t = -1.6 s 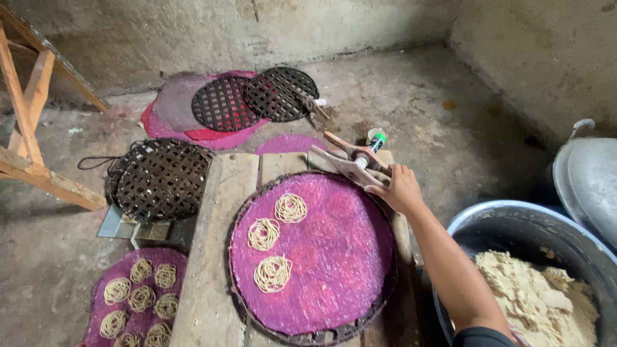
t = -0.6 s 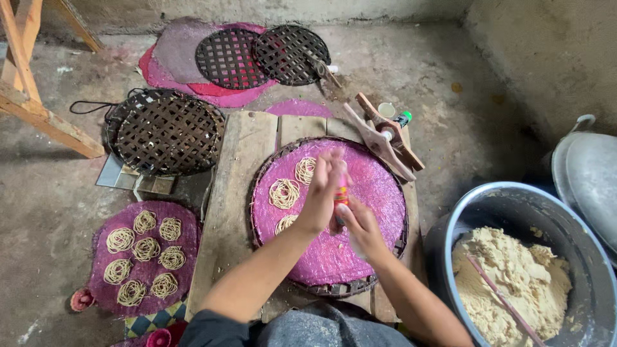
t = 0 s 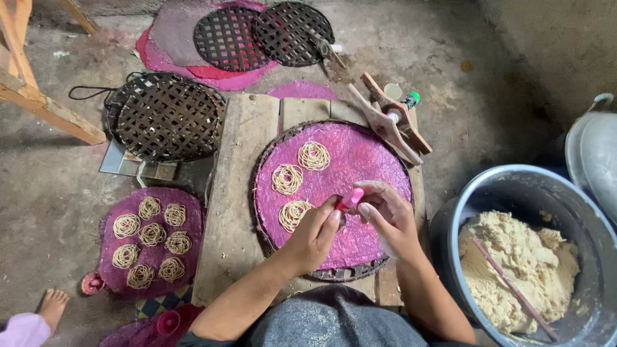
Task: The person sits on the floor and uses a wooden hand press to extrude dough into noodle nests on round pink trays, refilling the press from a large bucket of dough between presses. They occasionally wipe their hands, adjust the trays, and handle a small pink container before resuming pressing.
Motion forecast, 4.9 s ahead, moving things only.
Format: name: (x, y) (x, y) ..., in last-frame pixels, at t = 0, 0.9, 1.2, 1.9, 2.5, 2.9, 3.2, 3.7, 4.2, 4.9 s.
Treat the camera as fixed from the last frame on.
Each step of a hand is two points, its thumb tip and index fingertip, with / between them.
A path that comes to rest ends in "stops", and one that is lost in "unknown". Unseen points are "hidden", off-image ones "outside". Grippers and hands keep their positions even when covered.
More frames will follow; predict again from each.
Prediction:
small pink-red tube container: (345, 203) (428, 235) (440, 257) (427, 242) (412, 251) (409, 239) (398, 238) (386, 232) (378, 231) (376, 231)
pink container cap: (356, 196) (441, 232) (457, 244) (444, 232) (434, 260) (430, 248) (415, 242) (403, 235) (394, 233) (392, 234)
left hand: (340, 212)/(346, 211) (426, 227)/(438, 236) (436, 237)/(442, 266) (424, 234)/(431, 243) (425, 256)/(428, 240) (420, 249)/(409, 232) (414, 247)/(396, 241) (400, 243)/(390, 234) (391, 239)/(384, 234) (391, 241)/(385, 236)
right hand: (365, 207)/(360, 189) (440, 246)/(444, 221) (456, 264)/(474, 256) (438, 250)/(451, 235) (432, 264)/(438, 253) (436, 261)/(433, 240) (420, 251)/(420, 238) (405, 246)/(409, 235) (399, 243)/(401, 232) (396, 244)/(400, 230)

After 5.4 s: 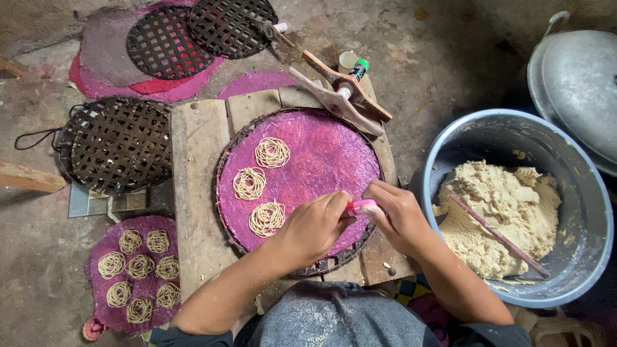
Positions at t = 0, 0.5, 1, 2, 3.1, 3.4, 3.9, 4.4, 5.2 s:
small pink-red tube container: (350, 209) (341, 204) (349, 177) (338, 205) (306, 196) (315, 205) (317, 198) stops
pink container cap: (364, 206) (353, 179) (365, 157) (338, 194) (300, 181) (318, 196) (319, 189) stops
left hand: (354, 219)/(347, 205) (340, 191)/(357, 207) (324, 181)/(331, 159) (327, 197)/(350, 191) (305, 191)/(324, 184) (313, 208)/(328, 202) (312, 203)/(325, 187) (310, 198)/(322, 189) (319, 203)/(318, 182)
right hand: (365, 205)/(368, 204) (361, 177)/(355, 189) (364, 170)/(357, 161) (349, 203)/(334, 197) (330, 211)/(336, 192) (325, 215)/(333, 198) (325, 198)/(327, 192) (323, 195)/(325, 187) (324, 192)/(329, 187)

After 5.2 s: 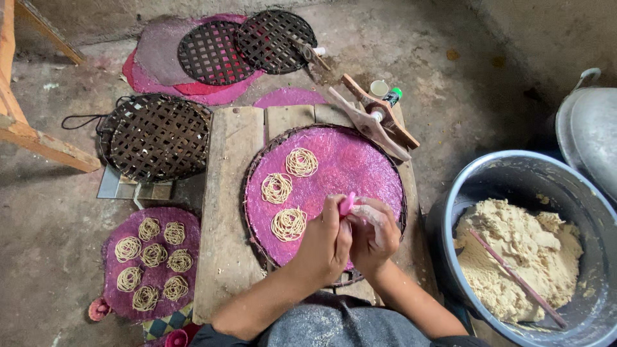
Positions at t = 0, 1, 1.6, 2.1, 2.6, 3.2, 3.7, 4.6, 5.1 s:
small pink-red tube container: (343, 212) (335, 208) (330, 211) (335, 217) (328, 209) (342, 211) (343, 212) (335, 211) (329, 205)
pink container cap: (347, 203) (338, 198) (337, 207) (342, 213) (332, 203) (344, 204) (344, 204) (335, 203) (321, 188)
left hand: (346, 220)/(347, 200) (337, 219)/(338, 194) (324, 209)/(324, 197) (328, 217)/(331, 206) (311, 198)/(321, 174) (341, 209)/(341, 202) (344, 208)/(338, 205) (335, 203)/(328, 205) (317, 194)/(325, 185)
right hand: (351, 211)/(357, 207) (336, 212)/(343, 208) (341, 216)/(337, 198) (347, 221)/(343, 208) (331, 214)/(322, 203) (349, 212)/(330, 202) (353, 212)/(334, 196) (343, 211)/(321, 202) (330, 208)/(322, 192)

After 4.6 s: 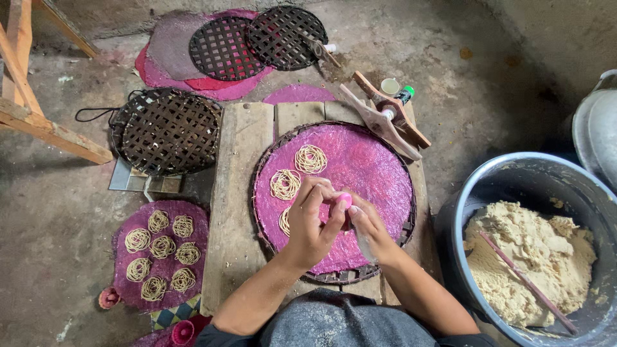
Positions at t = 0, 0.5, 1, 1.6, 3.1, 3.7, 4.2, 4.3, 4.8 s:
small pink-red tube container: (344, 209) (339, 203) (352, 208) (357, 213) (361, 214) (341, 199) (346, 211) stops
pink container cap: (344, 200) (331, 185) (339, 186) (345, 197) (343, 196) (327, 179) (335, 194) (335, 195) (339, 192)
left hand: (345, 201)/(338, 203) (327, 191)/(335, 183) (336, 194)/(355, 175) (347, 210)/(355, 194) (347, 209)/(355, 191) (328, 190)/(339, 175) (338, 202)/(350, 207) (341, 203)/(352, 207) (343, 199)/(361, 199)
right hand: (352, 209)/(330, 200) (339, 206)/(331, 190) (345, 212)/(353, 192) (348, 216)/(359, 197) (347, 213)/(358, 200) (349, 211)/(346, 197) (351, 228)/(354, 201) (351, 228)/(356, 202) (354, 220)/(337, 207)

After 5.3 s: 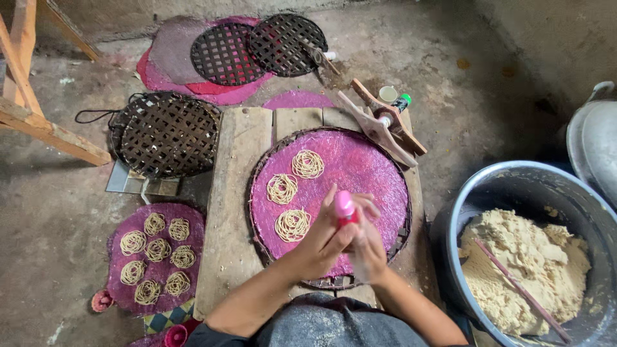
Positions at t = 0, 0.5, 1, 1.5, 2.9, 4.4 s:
small pink-red tube container: (348, 219) (353, 225) (347, 227) (348, 229) (351, 213) (318, 200)
pink container cap: (344, 202) (349, 201) (345, 202) (347, 203) (346, 197) (320, 180)
left hand: (346, 215)/(365, 218) (335, 212)/(357, 221) (340, 217)/(350, 221) (345, 226)/(354, 220) (345, 214)/(358, 208) (317, 192)/(326, 201)
right hand: (360, 231)/(340, 217) (366, 230)/(344, 223) (361, 236)/(348, 225) (363, 230)/(347, 217) (349, 223)/(350, 199) (367, 210)/(364, 203)

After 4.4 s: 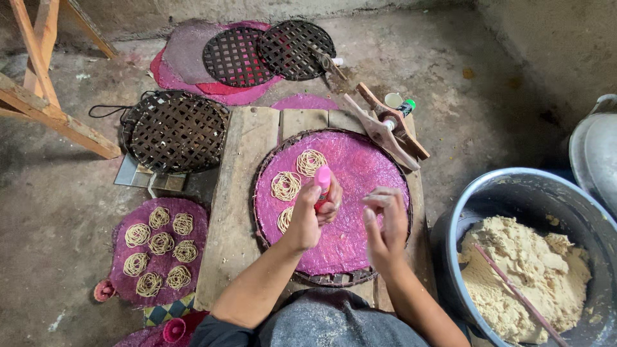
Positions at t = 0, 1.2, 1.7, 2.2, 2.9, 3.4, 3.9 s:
small pink-red tube container: (321, 198) (333, 206) (337, 208) (339, 194) (351, 259) (345, 224) (345, 216)
pink container cap: (323, 177) (340, 195) (344, 194) (352, 187) (369, 232) (384, 208) (354, 214)
left hand: (320, 189)/(329, 199) (330, 211)/(336, 218) (332, 205)/(345, 214) (345, 201)/(339, 195) (369, 263)/(365, 290) (356, 233)/(356, 226) (355, 225)/(344, 214)
right hand: (368, 209)/(366, 202) (348, 203)/(327, 194) (349, 207)/(337, 180) (357, 190)/(353, 188) (386, 227)/(373, 232) (389, 208)/(374, 215) (350, 214)/(360, 216)

